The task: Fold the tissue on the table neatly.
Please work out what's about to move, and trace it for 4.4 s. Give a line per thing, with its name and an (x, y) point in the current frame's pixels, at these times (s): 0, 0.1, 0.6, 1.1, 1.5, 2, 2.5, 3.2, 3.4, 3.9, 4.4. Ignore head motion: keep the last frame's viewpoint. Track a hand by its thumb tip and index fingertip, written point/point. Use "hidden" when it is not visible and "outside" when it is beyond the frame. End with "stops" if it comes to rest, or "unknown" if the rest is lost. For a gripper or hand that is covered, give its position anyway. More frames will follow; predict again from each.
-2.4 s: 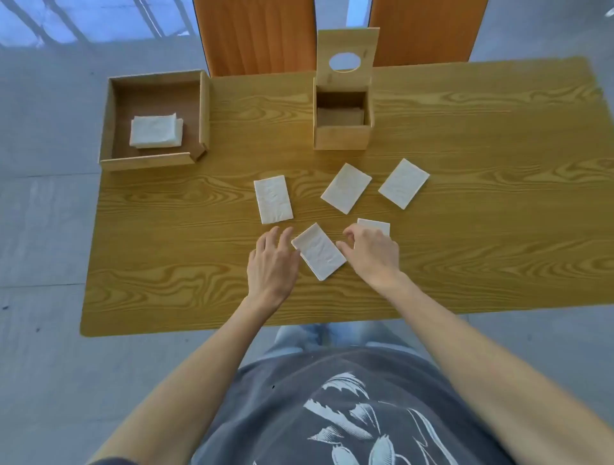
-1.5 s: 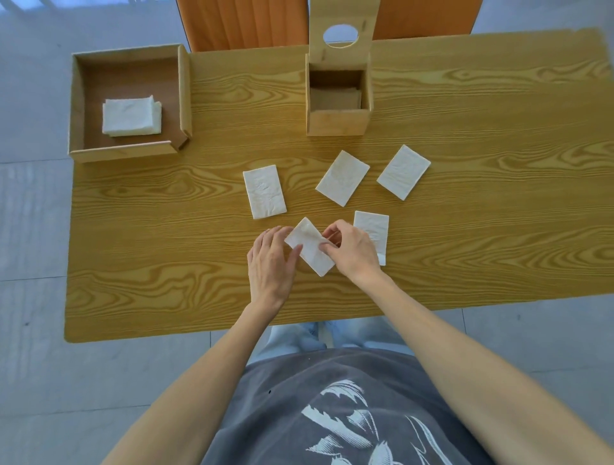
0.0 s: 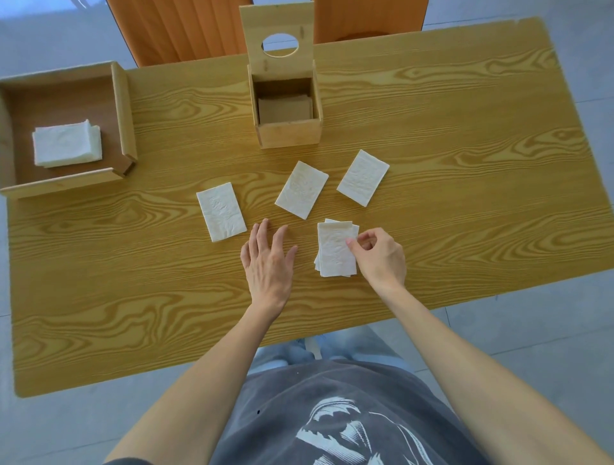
folded white tissue: (363, 177) (363, 177) (363, 177) (363, 177) (363, 177) (358, 174) (363, 180) (349, 243) (349, 243) (340, 244) (340, 244)
left hand: (292, 248)/(282, 230) (293, 248)/(283, 230) (311, 253)/(290, 233) (316, 251)/(315, 250) (317, 253)/(308, 243) (308, 243)/(284, 215) (308, 244)/(285, 215) (307, 245)/(287, 217) (307, 246)/(286, 217) (299, 236)/(280, 214) (299, 236)/(277, 208)
right hand: (350, 236)/(360, 239) (350, 226)/(359, 222) (348, 223)/(349, 222) (362, 223)/(361, 224) (368, 214)/(375, 213) (363, 186)/(369, 190) (369, 187)/(374, 186) (356, 255)/(361, 253) (351, 255)/(364, 251) (339, 205)/(356, 189) (311, 183)/(326, 171)

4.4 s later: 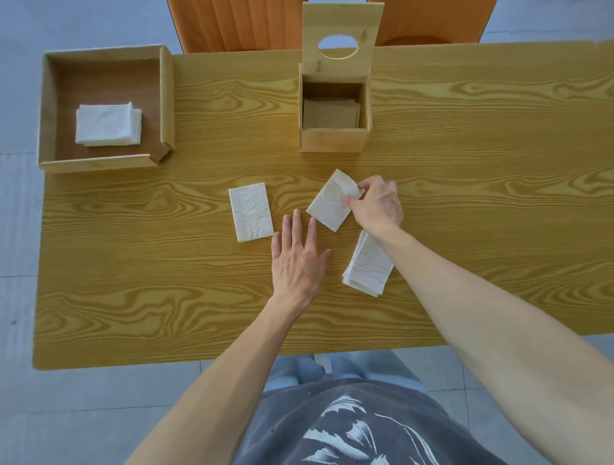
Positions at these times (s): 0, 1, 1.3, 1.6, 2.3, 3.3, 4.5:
folded white tissue: (334, 199) (370, 262) (373, 260) (360, 256) (333, 240) hidden hidden
folded white tissue: (250, 212) (250, 212) (250, 212) (252, 209) (287, 204) (334, 239) (339, 248)
left hand: (327, 248)/(309, 215) (324, 252)/(310, 220) (302, 246)/(293, 220) (250, 218)/(219, 209) (278, 211)/(276, 211) (321, 243)/(320, 245) (336, 267)/(309, 246)
right hand: (347, 194)/(364, 184) (383, 257)/(389, 247) (378, 256)/(408, 244) (364, 252)/(388, 240) (340, 233)/(361, 220) (358, 232)/(359, 223) (342, 242)/(341, 225)

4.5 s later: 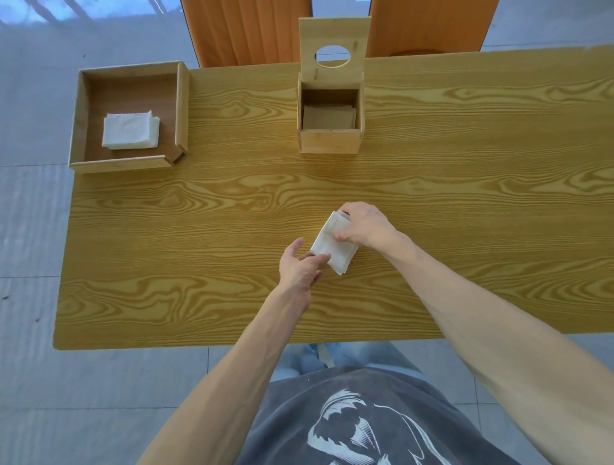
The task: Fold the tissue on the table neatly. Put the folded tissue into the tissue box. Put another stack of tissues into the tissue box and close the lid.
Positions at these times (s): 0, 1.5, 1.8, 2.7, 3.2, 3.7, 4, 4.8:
folded white tissue: (335, 243) (333, 211) (332, 171) (327, 111) (325, 119) (319, 114) stops
left hand: (330, 258)/(307, 240) (313, 216)/(315, 208) (312, 167)/(305, 166) (313, 96)/(304, 102) (307, 116)/(297, 83) (288, 96)/(275, 99) (239, 107)/(228, 110) (79, 119)/(80, 123)
right hand: (338, 236)/(338, 221) (349, 216)/(345, 206) (347, 171)/(357, 157) (348, 89)/(349, 92) (351, 107)/(348, 102) (337, 86)/(351, 94) (316, 90)/(326, 92) (140, 105)/(164, 100)

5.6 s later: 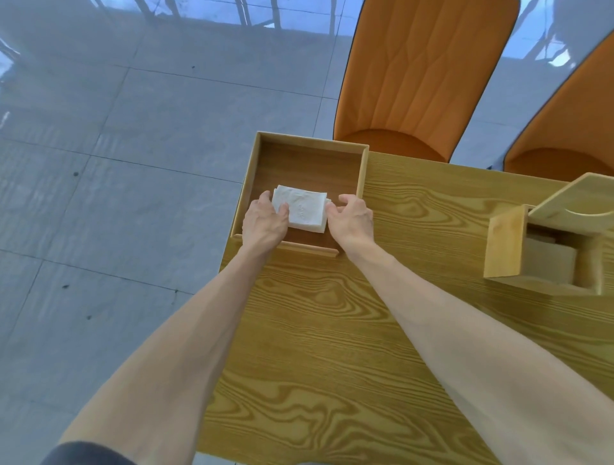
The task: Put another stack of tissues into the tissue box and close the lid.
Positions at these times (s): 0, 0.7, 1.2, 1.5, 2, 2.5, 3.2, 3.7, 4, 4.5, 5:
stack of white tissues: (300, 208) (303, 211) (306, 207) (332, 205) (426, 254) (464, 310) outside (595, 266) (586, 267) (572, 265) (587, 271)
wooden tissue box lid with oval hole: (583, 205) (583, 205) (583, 205) (583, 205) (583, 205) (583, 205) (583, 205) (583, 205) (583, 205) (583, 205) outside
left hand: (284, 199)/(269, 191) (283, 207)/(267, 197) (291, 198)/(296, 203) (314, 196)/(319, 205) (402, 254)/(400, 240) (434, 314)/(447, 301) (582, 263)/(551, 257) (564, 241)/(530, 234) (552, 243)/(519, 247) (520, 259)/(519, 212) outside/(603, 145)
right hand: (330, 199)/(341, 196) (312, 209)/(319, 212) (310, 210)/(322, 192) (343, 209)/(347, 193) (442, 261)/(444, 246) (478, 318)/(475, 305) outside outside (611, 251)/(608, 243) (599, 275)/(589, 251) outside

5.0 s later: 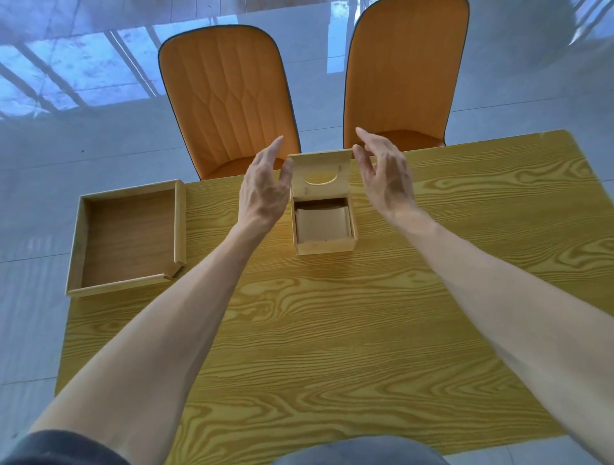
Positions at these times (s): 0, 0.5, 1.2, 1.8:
wooden tissue box lid with oval hole: (321, 175) (322, 184) (322, 213) (322, 214)
left hand: (290, 159)/(278, 134) (299, 181)/(300, 172) (301, 245)/(306, 235) (306, 241)/(308, 237)
right hand: (358, 143)/(361, 130) (349, 174)/(349, 167) (351, 240)/(349, 232) (346, 231)/(346, 231)

